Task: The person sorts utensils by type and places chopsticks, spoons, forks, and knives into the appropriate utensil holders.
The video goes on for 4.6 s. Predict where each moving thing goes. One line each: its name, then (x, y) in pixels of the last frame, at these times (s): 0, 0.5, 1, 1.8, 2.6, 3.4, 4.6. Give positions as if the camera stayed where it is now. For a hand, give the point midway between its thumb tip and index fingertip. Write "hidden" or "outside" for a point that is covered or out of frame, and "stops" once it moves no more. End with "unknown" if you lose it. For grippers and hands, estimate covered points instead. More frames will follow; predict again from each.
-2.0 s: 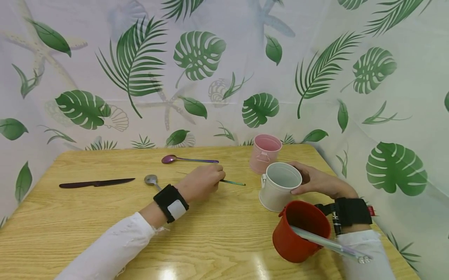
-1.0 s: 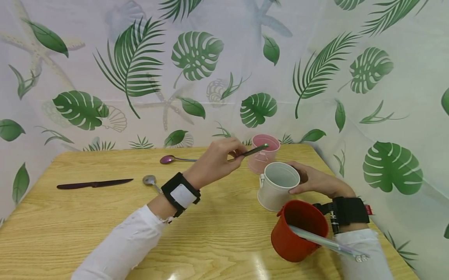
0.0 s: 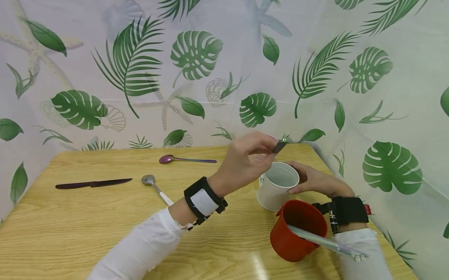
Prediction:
iridescent green-tinted knife: (277, 149) (280, 165) (280, 179) stops
left hand: (279, 153) (282, 168) (281, 178) (280, 181) (269, 174) (171, 145) (119, 170)

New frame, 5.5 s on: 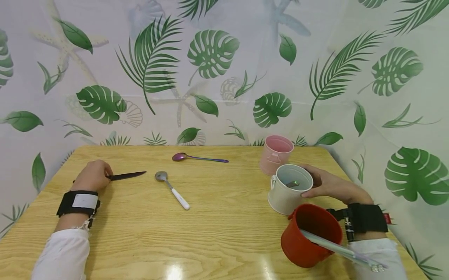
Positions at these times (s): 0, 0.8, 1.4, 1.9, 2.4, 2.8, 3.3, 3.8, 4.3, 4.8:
dark purple knife: (114, 177) (116, 179) (117, 179) (133, 156) (176, 140) (208, 131) (266, 143) (303, 151) (302, 160) (296, 166)
left hand: (128, 175) (129, 178) (131, 178) (149, 157) (188, 147) (222, 141) (275, 149) (305, 156) (305, 164) (298, 169)

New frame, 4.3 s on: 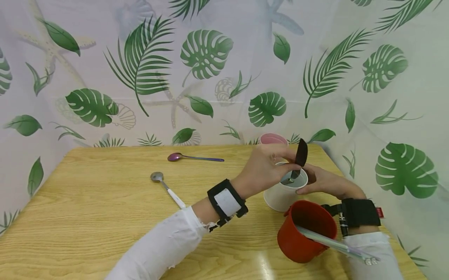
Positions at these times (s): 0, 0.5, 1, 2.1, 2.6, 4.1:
dark purple knife: (300, 161) (294, 166) (291, 171) (288, 180) hidden hidden
left hand: (302, 163) (295, 168) (291, 174) (286, 180) (286, 181) (205, 150)
right hand: (293, 176) (293, 175) (293, 177) (293, 175) (293, 175) (298, 161)

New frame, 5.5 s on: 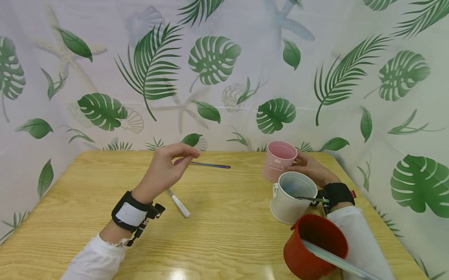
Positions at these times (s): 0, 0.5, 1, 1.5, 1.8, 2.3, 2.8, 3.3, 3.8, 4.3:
white-handled spoon: (173, 196) (173, 196) (173, 196) (173, 196) (173, 196) (173, 196) (176, 200) (177, 202) (188, 201) (200, 193)
left hand: (206, 155) (204, 155) (193, 150) (190, 148) (192, 156) (190, 192) (192, 200) (193, 201) (202, 196) (213, 190)

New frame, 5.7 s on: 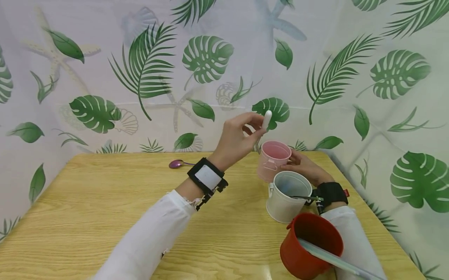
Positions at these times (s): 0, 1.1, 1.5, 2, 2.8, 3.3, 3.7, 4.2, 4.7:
white-handled spoon: (265, 128) (265, 140) (265, 144) (267, 148) (282, 155) stops
long iridescent purple spoon: (192, 164) (192, 164) (192, 164) (192, 164) (192, 164) (192, 164) (192, 164) (192, 164) (201, 162)
left hand: (269, 128) (268, 136) (269, 143) (270, 147) (267, 150) (257, 150) (241, 150) (216, 150) (211, 157)

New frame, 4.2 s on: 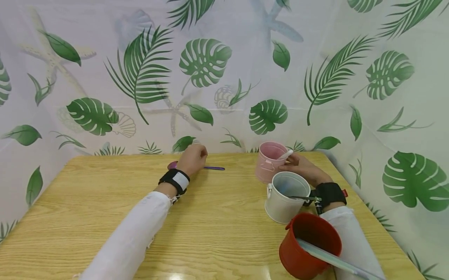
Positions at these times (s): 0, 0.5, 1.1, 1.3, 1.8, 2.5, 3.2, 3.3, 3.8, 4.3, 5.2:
long iridescent purple spoon: (206, 167) (201, 167) (201, 171) (201, 171) (200, 171) (209, 164) (239, 148) (242, 145) (263, 133) (274, 143) (275, 152)
left hand: (215, 154) (209, 161) (207, 166) (206, 166) (205, 167) (214, 162) (242, 149) (246, 146) (265, 137) (277, 145) (279, 153)

